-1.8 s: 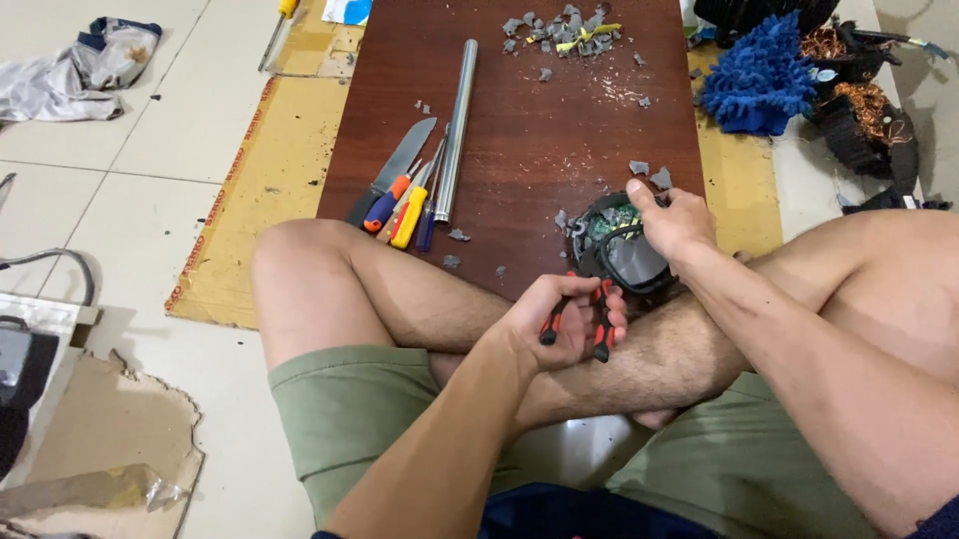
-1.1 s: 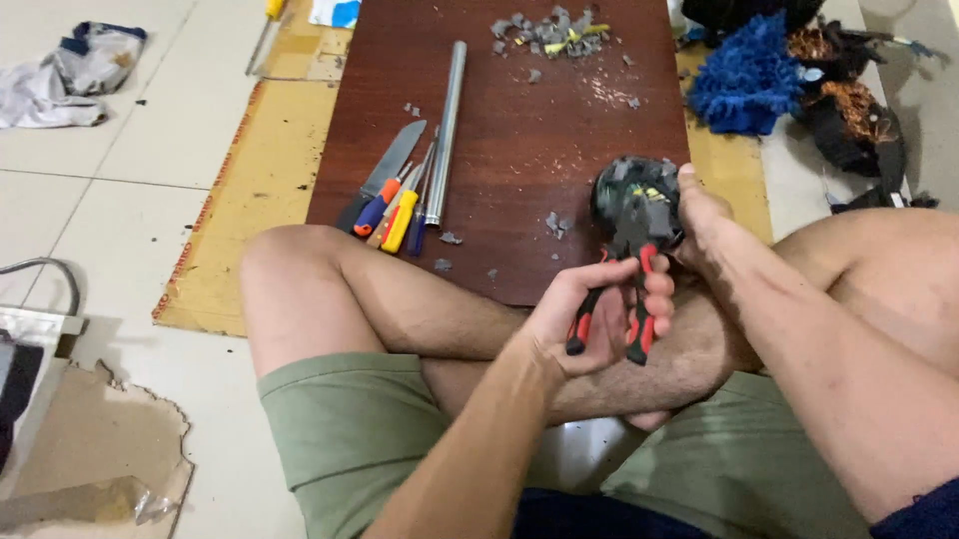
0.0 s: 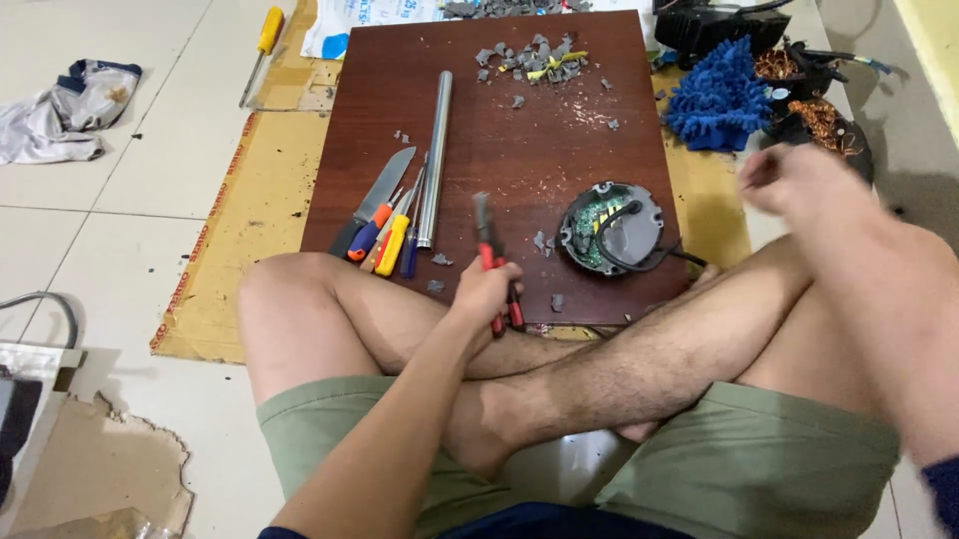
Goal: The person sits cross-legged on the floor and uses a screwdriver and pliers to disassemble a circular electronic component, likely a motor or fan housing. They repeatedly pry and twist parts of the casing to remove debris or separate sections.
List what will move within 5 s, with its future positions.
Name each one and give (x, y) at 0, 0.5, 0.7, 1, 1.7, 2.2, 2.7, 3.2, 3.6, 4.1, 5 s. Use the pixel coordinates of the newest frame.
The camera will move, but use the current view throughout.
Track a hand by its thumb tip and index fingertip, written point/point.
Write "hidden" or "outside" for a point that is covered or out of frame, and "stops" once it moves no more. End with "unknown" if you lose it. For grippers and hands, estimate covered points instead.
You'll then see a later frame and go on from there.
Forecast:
red and black pliers: (493, 264) (491, 273) (486, 241) (465, 237) stops
thin screwdriver with dark blue handle: (415, 229) (415, 229) (415, 229) (415, 229) (415, 229) (406, 220) (395, 216) (507, 296) (507, 305) (509, 302) (545, 286)
left hand: (508, 270)/(515, 267) (507, 263)/(509, 269) (500, 258)/(471, 245) (479, 252)/(448, 233) (414, 237)/(408, 232) (406, 242)/(397, 232) (398, 227)/(390, 227) (519, 306)/(534, 288) (516, 308)/(530, 298) (528, 305)/(544, 299) (558, 309)/(555, 303)
right hand: (783, 152)/(780, 145) (647, 139)/(673, 143) (594, 225)/(643, 185) (604, 243)/(637, 185) (610, 233)/(642, 189) (605, 233)/(641, 189) (611, 237)/(640, 187) (606, 244)/(631, 188) (602, 250)/(625, 190) (603, 250)/(621, 190) (601, 242)/(636, 195)

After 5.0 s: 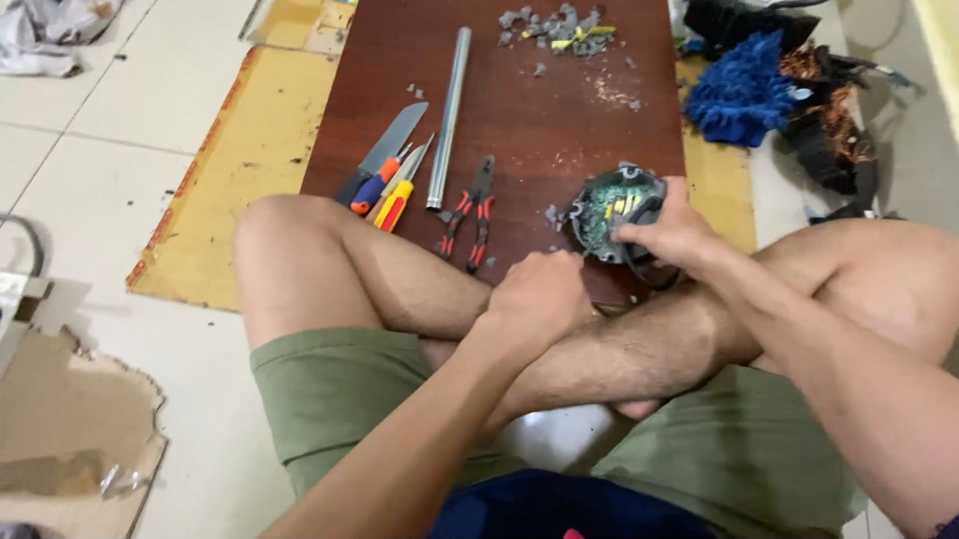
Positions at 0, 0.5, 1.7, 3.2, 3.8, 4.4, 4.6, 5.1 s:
round black motor housing with green circuit board: (620, 214) (617, 217) (609, 221) (603, 232) (613, 231) (615, 216) (611, 219) (603, 231)
thin screwdriver with dark blue handle: (577, 265) (591, 277) hidden (554, 290) (561, 280) (567, 252) (559, 245) (560, 265)
left hand: (574, 293)/(569, 287) (595, 318)/(587, 291) (627, 274)/(614, 276) (539, 316)/(561, 292) (559, 304)/(570, 280) (560, 265)/(577, 262) (555, 264)/(577, 264) (549, 280)/(568, 279)
right hand: (616, 233)/(656, 190) (623, 231)/(652, 186) (613, 239)/(637, 187) (599, 249)/(625, 191) (613, 239)/(644, 192) (608, 237)/(646, 188) (606, 237)/(644, 189) (600, 249)/(625, 190)

